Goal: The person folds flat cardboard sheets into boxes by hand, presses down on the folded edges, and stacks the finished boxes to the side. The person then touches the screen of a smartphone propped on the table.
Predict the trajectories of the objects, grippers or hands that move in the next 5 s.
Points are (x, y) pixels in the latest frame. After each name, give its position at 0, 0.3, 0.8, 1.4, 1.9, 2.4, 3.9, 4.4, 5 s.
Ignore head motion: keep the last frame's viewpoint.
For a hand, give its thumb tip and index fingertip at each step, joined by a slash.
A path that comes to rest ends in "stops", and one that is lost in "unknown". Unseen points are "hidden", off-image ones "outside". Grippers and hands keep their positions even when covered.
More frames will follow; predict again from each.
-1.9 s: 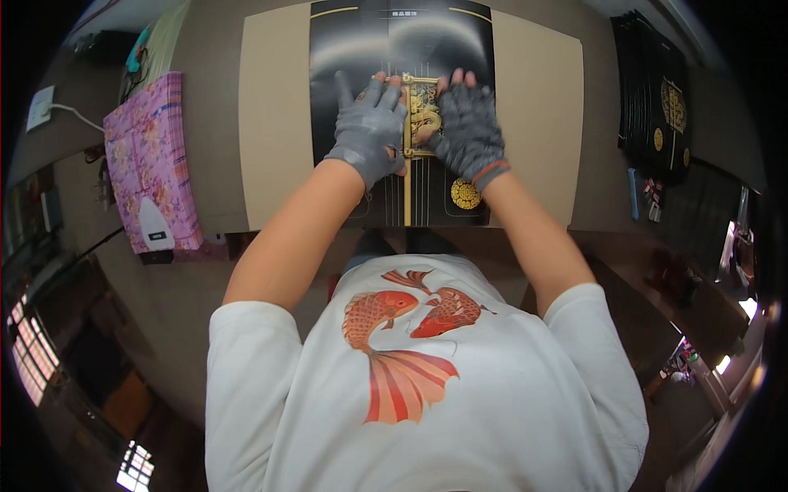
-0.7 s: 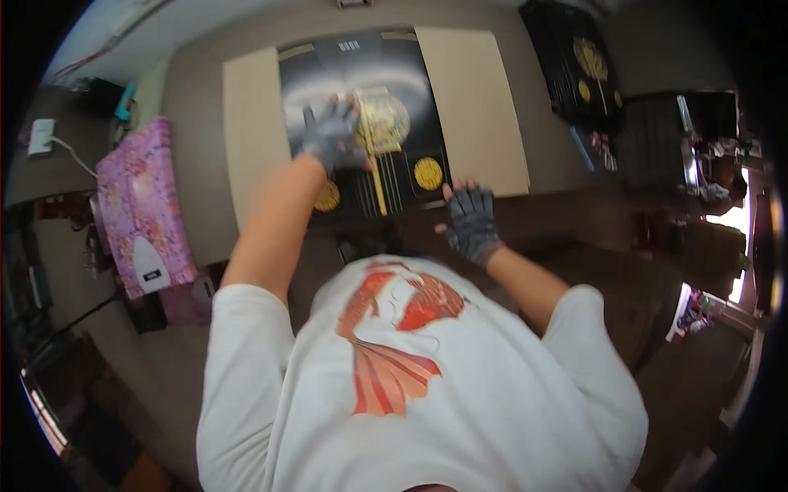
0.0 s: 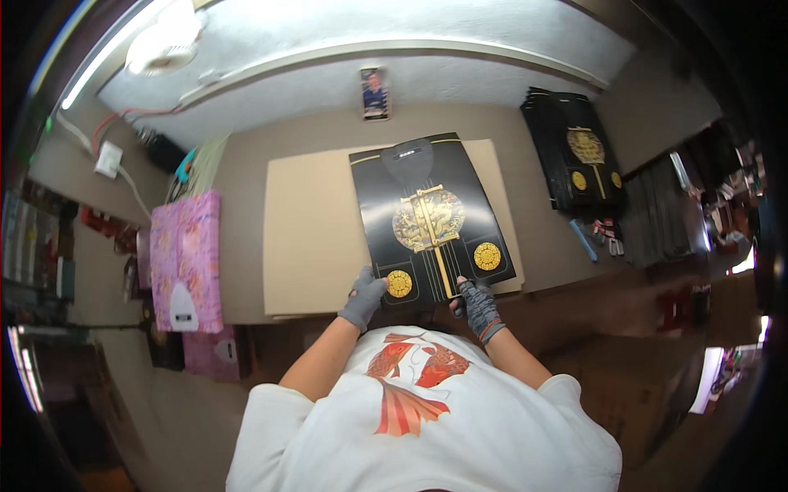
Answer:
black and gold folded cardboard box: (427, 219) (560, 152) (578, 149) stops
black and gold folded cardboard box: (332, 230) (332, 230) (332, 230) (382, 226) (377, 225) (370, 217) (375, 233) stops
left hand: (384, 280)/(381, 266) (406, 264)/(398, 249) (357, 278)/(345, 268) (284, 294)/(253, 286) (276, 292)/(260, 281) (253, 269)/(261, 272) (359, 288)/(362, 229) (368, 263)/(348, 207) (364, 251)/(348, 193)
right hand: (459, 274)/(457, 283) (576, 205)/(573, 212) (589, 200)/(589, 200) (491, 291)/(499, 257) (503, 289)/(497, 275) (530, 261)/(529, 251) (505, 226)/(496, 221) stops

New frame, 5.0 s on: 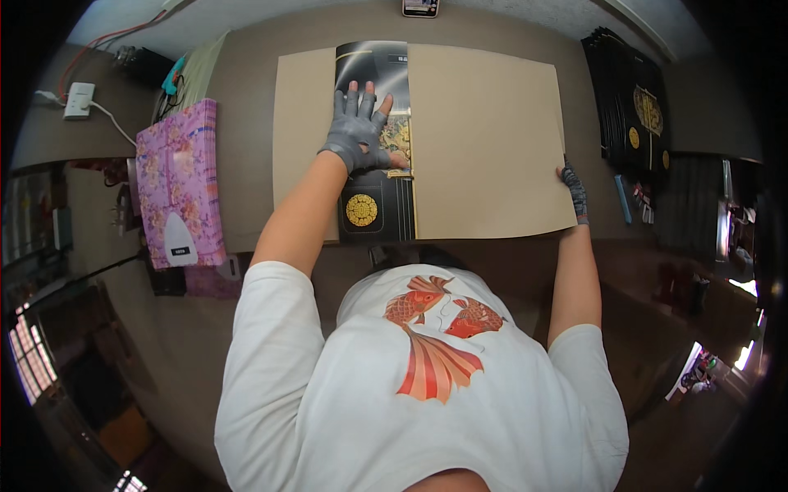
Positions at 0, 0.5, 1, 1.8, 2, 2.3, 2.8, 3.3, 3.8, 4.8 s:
left hand: (402, 163)/(388, 94) (397, 179)/(392, 107) (391, 197)/(393, 118) (393, 196)/(398, 120) (392, 198)/(404, 124) (392, 197)/(404, 124) (412, 189)/(409, 136) (413, 183)/(409, 144) (408, 192)/(400, 129) (396, 82)/(389, 43)
right hand: (560, 166)/(551, 157) (576, 157)/(537, 121) (453, 146)/(470, 103) unknown

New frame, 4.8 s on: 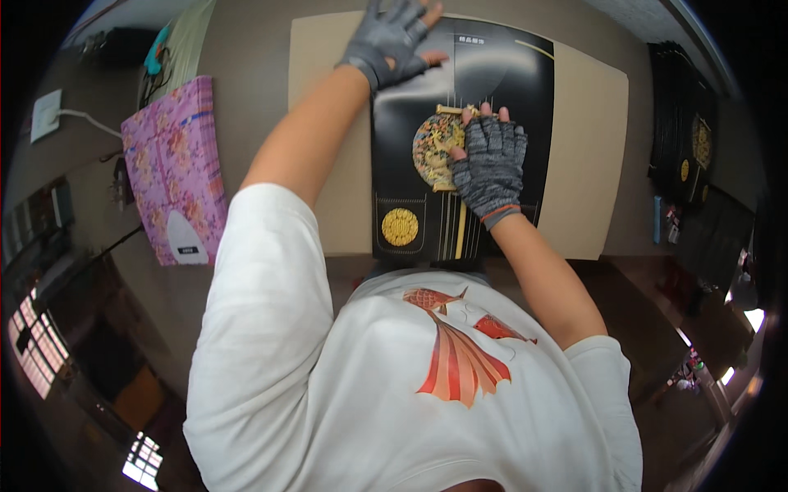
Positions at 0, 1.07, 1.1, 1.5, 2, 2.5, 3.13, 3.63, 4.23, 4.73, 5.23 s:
black and gold folded cardboard box: (462, 148) (466, 171) (468, 170) (465, 159) (466, 165) (460, 158) (459, 156) (441, 153) (450, 193) (466, 151) (463, 155)
left hand: (441, 58)/(434, 7) (427, 244)/(406, 202) (428, 244)/(407, 201) (431, 240)/(409, 196) (445, 242)/(447, 207) (445, 241)/(448, 203) (458, 257)/(453, 219) (457, 247)/(458, 214) (442, 216)/(439, 178) (438, 143)/(432, 98) unknown
right hand: (455, 148)/(465, 108) (538, 187)/(552, 167) (524, 193)/(537, 173) (449, 185)/(463, 180) (448, 187)/(461, 180) (446, 179)/(465, 162) (357, 8)/outside (332, 206)/(307, 189) (575, 193)/(618, 160) (480, 195)/(492, 146) (465, 193)/(473, 148)

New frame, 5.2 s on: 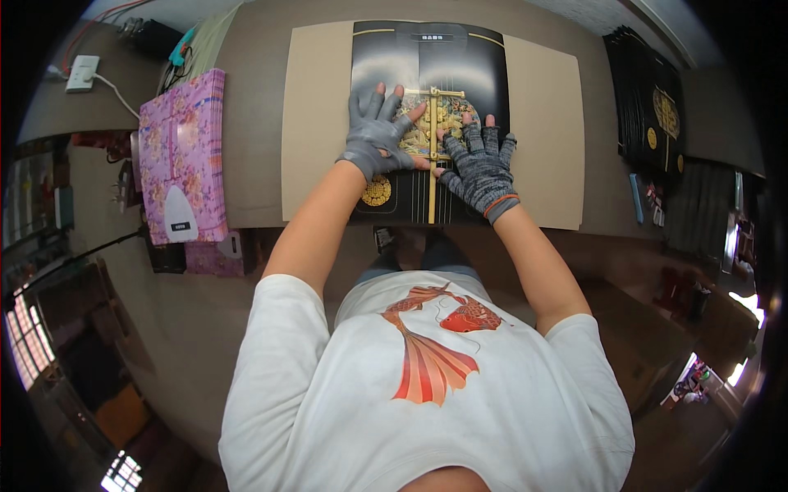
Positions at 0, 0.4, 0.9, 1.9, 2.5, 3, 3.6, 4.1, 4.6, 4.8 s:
black and gold folded cardboard box: (431, 124) (434, 124) (427, 133) (434, 122) (574, 104) (666, 114) stops
right hand: (439, 171)/(446, 131) (440, 166)/(448, 124) (475, 16)/outside (482, 216)/(506, 185) (592, 173)/(585, 180) (653, 164)/(646, 162) (581, 75)/(581, 58) outside outside (448, 19)/outside

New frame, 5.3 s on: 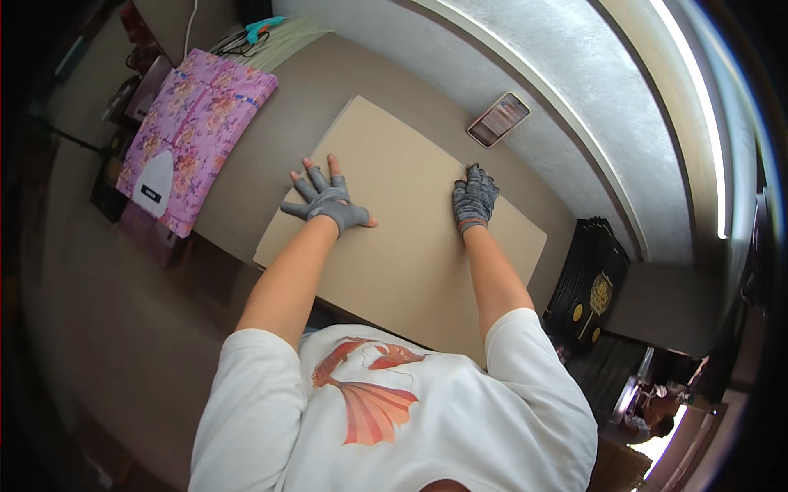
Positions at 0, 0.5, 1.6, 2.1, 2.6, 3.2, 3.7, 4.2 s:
left hand: (371, 222)/(328, 158) (468, 173)/(439, 45) (476, 210)/(444, 25) (355, 205)/(349, 216) (341, 190)/(343, 213) stops
right hand: (462, 179)/(471, 164) (468, 173)/(480, 156) (469, 153)/(491, 129) (471, 155)/(490, 132) (471, 154)/(492, 132) (472, 155)/(493, 133) (477, 150)/(500, 131) (476, 150)/(493, 125)

